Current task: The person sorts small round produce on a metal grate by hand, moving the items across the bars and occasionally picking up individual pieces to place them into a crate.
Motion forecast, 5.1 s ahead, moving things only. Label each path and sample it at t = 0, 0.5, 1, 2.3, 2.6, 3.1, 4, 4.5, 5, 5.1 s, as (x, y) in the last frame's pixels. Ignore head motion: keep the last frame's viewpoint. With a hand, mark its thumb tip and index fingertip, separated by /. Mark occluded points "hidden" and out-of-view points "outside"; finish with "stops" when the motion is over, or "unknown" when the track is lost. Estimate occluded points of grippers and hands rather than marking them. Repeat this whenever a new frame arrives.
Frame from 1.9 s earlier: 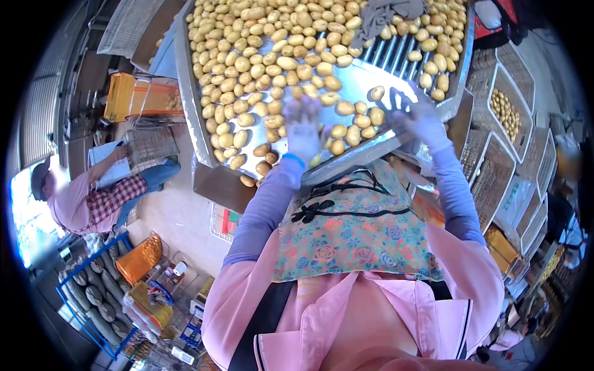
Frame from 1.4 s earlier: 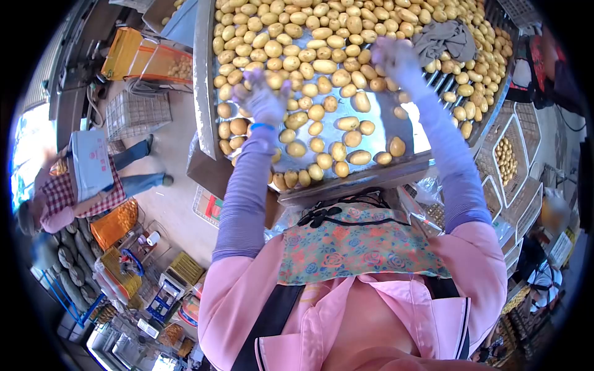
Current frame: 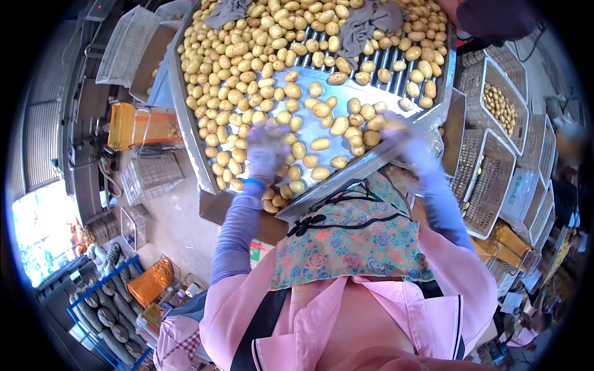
grey-brown cloth: (369, 25) (369, 25) (369, 25) (369, 25) (369, 25) (369, 25) (454, 9) (407, 23) stops
small yellow potato: hidden hidden (298, 93) (424, 218) hidden hidden hidden hidden hidden hidden
left hand: (299, 148)/(289, 124) (309, 179)/(303, 155) (297, 166)/(289, 145) (360, 117)/(359, 102) (335, 178)/(340, 154) (298, 155)/(291, 132) (296, 146)/(282, 123) (289, 117)/(277, 99) (287, 176)/(270, 153) (276, 175)/(258, 156)
right hand: (369, 137)/(364, 125) (360, 141)/(353, 116) (305, 112)/(302, 107) (426, 177)/(423, 164) (431, 190)/(431, 180) (349, 107)/(345, 102) outside (322, 46)/(323, 35) (342, 124)/(334, 98) (340, 141)/(328, 115)

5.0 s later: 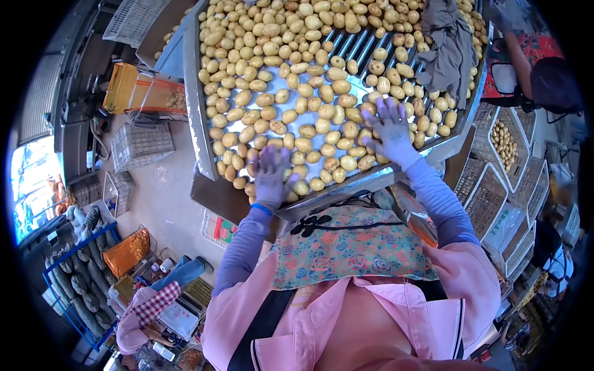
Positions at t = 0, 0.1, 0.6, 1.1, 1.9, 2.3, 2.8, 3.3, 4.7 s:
oblong yellow potato: hidden hidden hidden hidden hidden hidden (405, 158) (508, 185) hidden
left hand: (297, 173)/(285, 147) (285, 170)/(271, 147) (353, 89)/(349, 75) (336, 176)/(345, 154) (324, 127)/(307, 108) (317, 166)/(312, 141) (384, 102)/(388, 88) (361, 160)/(366, 140) (378, 142)/(372, 113)
right hand: (366, 134)/(366, 106) (359, 150)/(355, 121) (354, 169)/(349, 153) (463, 162)/(466, 152) (438, 172)/(437, 162) (412, 110)/(415, 95) (406, 140)/(398, 135) (510, 185)/(504, 169) (384, 68)/(384, 51)

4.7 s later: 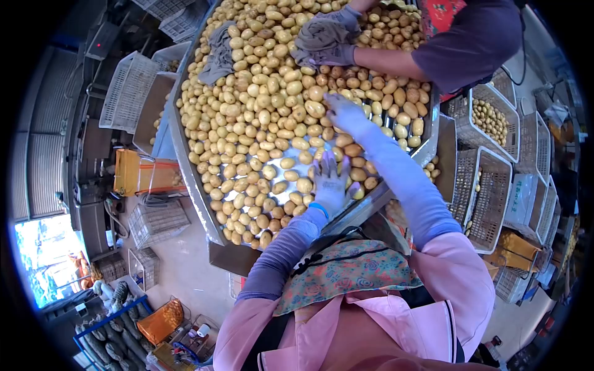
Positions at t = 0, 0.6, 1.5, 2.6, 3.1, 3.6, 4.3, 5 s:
yellow potato: hidden (326, 137) (459, 147) hidden hidden hidden hidden hidden
round brownish potato: hidden hidden hidden (310, 111) (490, 149) hidden hidden hidden
yellow potato: hidden hidden hidden (372, 99) (485, 138) hidden hidden hidden
yellow potato: hidden hidden hidden hidden hidden hidden (391, 60) (476, 155)
left hand: (350, 178)/(336, 154) (308, 129)/(307, 108) (354, 115)/(352, 94) (325, 120)/(320, 104) (421, 190)/(432, 160) (331, 118)/(329, 112) (328, 116)/(323, 105) (406, 187)/(406, 153)
right hand: (332, 109)/(327, 94) (329, 148)/(327, 130) (461, 139)/(449, 130) (373, 104)/(365, 97) (498, 142)/(486, 129) (407, 92)/(410, 85) (392, 75)/(391, 68) (490, 151)/(477, 137)

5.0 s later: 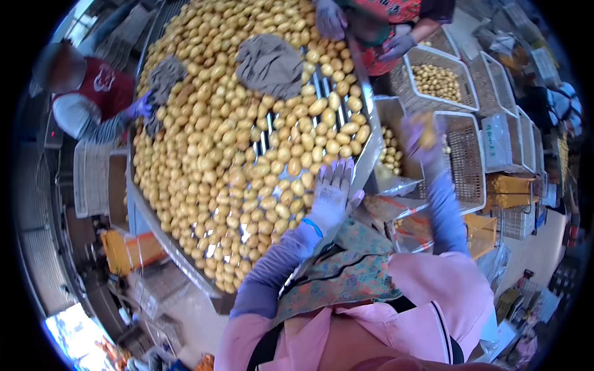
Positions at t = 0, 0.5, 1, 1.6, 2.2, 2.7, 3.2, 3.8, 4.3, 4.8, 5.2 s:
long yellow potato: hidden (307, 130) (378, 148) hidden hidden hidden hidden hidden hidden hidden hidden
oval pale potato: hidden hidden hidden hidden hidden hidden hidden hidden hidden (266, 199) (387, 156)
left hand: (360, 193)/(348, 161) (279, 213)/(264, 197) (281, 234)/(265, 216) (271, 262)/(255, 247) (266, 229)/(242, 223) (244, 238)/(221, 234) (260, 260)/(241, 249) (224, 224)/(206, 220) (265, 264)/(247, 252) (269, 233)/(249, 220) (258, 174)/(250, 163)
right hand: (439, 119)/(421, 111) (310, 134)/(304, 123) (374, 154)/(378, 134) (305, 220)/(289, 205) (284, 193)/(277, 188) (375, 216)/(370, 209) (288, 241)/(277, 233) (370, 156)/(375, 140) (297, 233)/(278, 218) (272, 200)/(261, 190) (382, 167)/(380, 143)

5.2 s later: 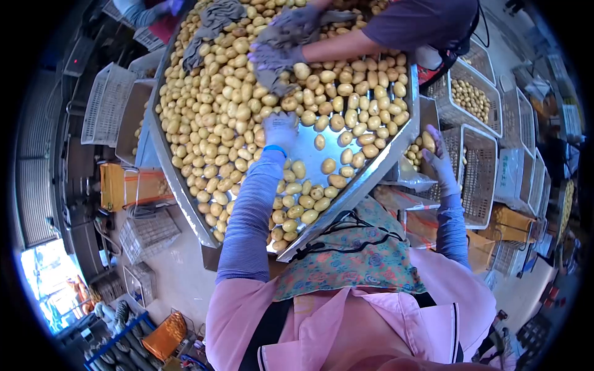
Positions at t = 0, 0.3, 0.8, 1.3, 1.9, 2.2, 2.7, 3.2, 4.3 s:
small yellow potato: hidden hidden (368, 117) (428, 214) hidden hidden hidden hidden hidden
yellow potato: hidden hidden hidden hidden hidden hidden (346, 124) (490, 125) hidden
left hand: (297, 126)/(292, 114) (362, 170)/(357, 149) (305, 190)/(286, 173) (275, 185)/(252, 172) (294, 211)/(282, 193) (300, 142)/(296, 124) (275, 147)/(268, 137) (324, 161)/(317, 143) (301, 121)/(301, 115)
right hand: (421, 150)/(423, 129) (388, 163)/(381, 147) (376, 127)/(372, 115) (420, 192)/(417, 180) (318, 137)/(318, 127) (329, 127)/(328, 118) (336, 130)/(335, 116) (484, 127)/(471, 119) (318, 133)/(309, 119)

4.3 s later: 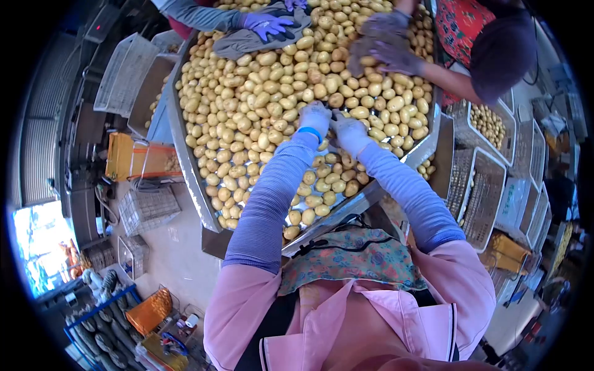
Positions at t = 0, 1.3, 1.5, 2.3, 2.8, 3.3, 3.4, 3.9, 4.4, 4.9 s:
left hand: (323, 120)/(324, 114) (312, 145)/(310, 128) (318, 142)/(311, 123) (378, 195)/(381, 166) (298, 196)/(281, 179) (273, 203)/(254, 188) (299, 214)/(285, 193) (307, 212)/(296, 193) (311, 150)/(312, 137) (340, 223)/(341, 199)
right hand: (338, 134)/(331, 119) (318, 124)/(321, 108) (313, 121)/(316, 107) (478, 150)/(472, 137) (333, 198)/(324, 183) (314, 214)/(310, 205) (323, 214)/(320, 205) (329, 206)/(315, 192) (330, 206)/(321, 198) (394, 202)/(388, 198)

